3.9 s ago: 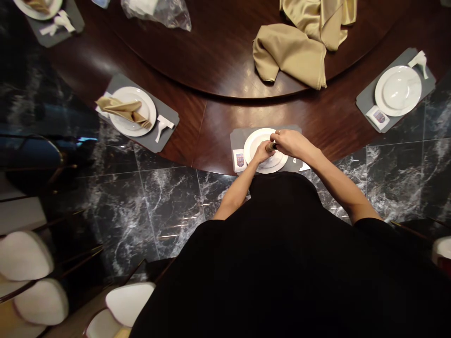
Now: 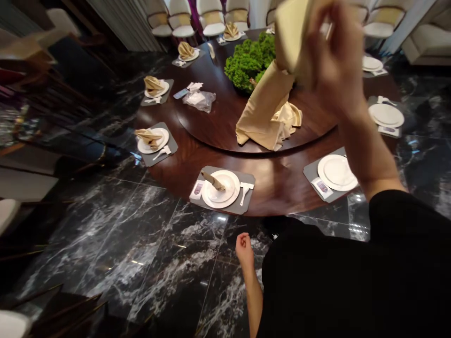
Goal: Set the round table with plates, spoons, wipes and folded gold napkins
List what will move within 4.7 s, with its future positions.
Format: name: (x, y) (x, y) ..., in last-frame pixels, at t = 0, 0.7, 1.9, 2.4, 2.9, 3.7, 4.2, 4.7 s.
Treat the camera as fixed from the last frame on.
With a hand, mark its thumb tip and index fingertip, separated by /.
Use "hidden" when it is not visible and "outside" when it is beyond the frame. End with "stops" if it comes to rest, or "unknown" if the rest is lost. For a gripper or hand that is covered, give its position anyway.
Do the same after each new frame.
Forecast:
gold satin napkin: (285, 56) (448, 211) (293, 176) (293, 179) (290, 180) (310, 170) (322, 153) (324, 157)
right hand: (304, 102)/(289, 128) outside (317, 196)/(315, 196) (313, 198)/(314, 195) (310, 197)/(311, 198) (315, 168)/(317, 169) (330, 153)/(330, 151) (328, 158)/(326, 159)

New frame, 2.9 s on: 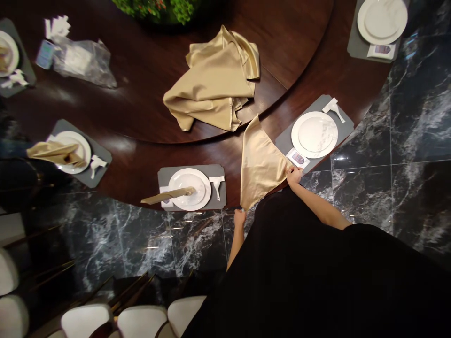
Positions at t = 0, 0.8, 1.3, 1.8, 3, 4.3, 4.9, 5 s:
gold satin napkin: (261, 164) (273, 167) (281, 152) (282, 163) (268, 137) (264, 155) stops
left hand: (249, 205)/(245, 209) (282, 160)/(281, 151) (273, 162)/(270, 156) (282, 169)/(282, 166) (250, 196)/(251, 205) unknown
right hand: (289, 171)/(290, 171) (278, 163)/(282, 161) (289, 156)/(289, 150) (287, 164)/(286, 163) (236, 106)/(237, 106) (271, 172)/(268, 170) (292, 123)/(296, 118) (290, 118)/(293, 113)

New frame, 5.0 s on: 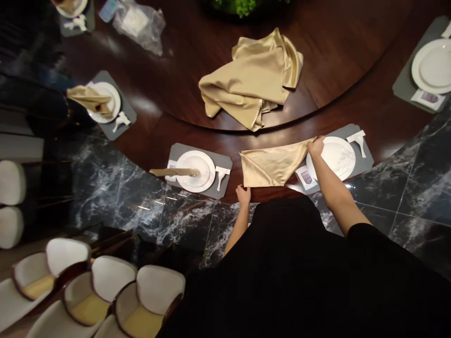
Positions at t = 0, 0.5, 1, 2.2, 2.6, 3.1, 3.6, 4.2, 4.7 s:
gold satin napkin: (273, 164) (261, 167) (259, 165) (261, 164) (263, 170) (261, 168) stops
right hand: (312, 138)/(316, 133) (248, 152)/(248, 145) (274, 173)/(270, 171) (270, 191)/(269, 191) (272, 185)/(270, 177) (277, 168)/(276, 167) (277, 163)/(277, 164) (274, 164)/(275, 162) (271, 166)/(274, 167)

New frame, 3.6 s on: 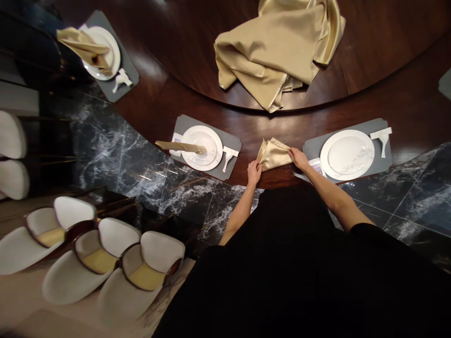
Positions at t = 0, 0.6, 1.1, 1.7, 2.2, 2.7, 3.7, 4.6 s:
left hand: (260, 165)/(261, 162) (264, 158)/(262, 156) (266, 155)/(267, 157) (268, 157)/(265, 157) (277, 165)/(278, 157) (281, 159)/(279, 150) (257, 171)/(255, 168) (267, 174)/(275, 169)
right hand: (289, 152)/(288, 152) (286, 152)/(286, 150) (282, 154)/(285, 155) (280, 154)/(285, 148) (281, 155)/(283, 150) (289, 157)/(289, 153) (280, 173)/(272, 165) (284, 166)/(281, 156)

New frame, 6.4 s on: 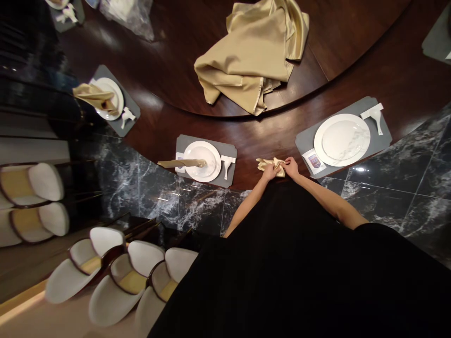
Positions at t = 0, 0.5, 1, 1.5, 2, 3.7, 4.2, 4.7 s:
gold satin napkin: (272, 167) (272, 166) (284, 156) (298, 149) (310, 151) (445, 189) outside outside
left hand: (280, 168)/(277, 170) (285, 169)/(282, 167) (275, 160)/(268, 153) (283, 177)/(281, 182) (287, 191)/(285, 197) (427, 153)/(419, 158) outside outside
right hand: (279, 163)/(283, 163) (281, 159)/(281, 166) (298, 150)/(293, 150) (320, 150)/(314, 139) (341, 163)/(324, 137) outside outside outside

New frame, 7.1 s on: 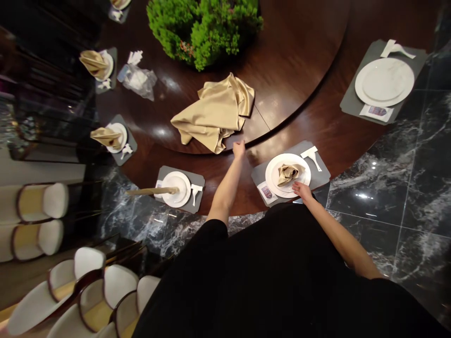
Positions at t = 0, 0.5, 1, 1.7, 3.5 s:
gold satin napkin: (214, 113) (278, 96) outside outside (355, 116)
right hand: (295, 183)/(293, 182) (350, 213)/(349, 211) outside outside (362, 68)/(354, 72)

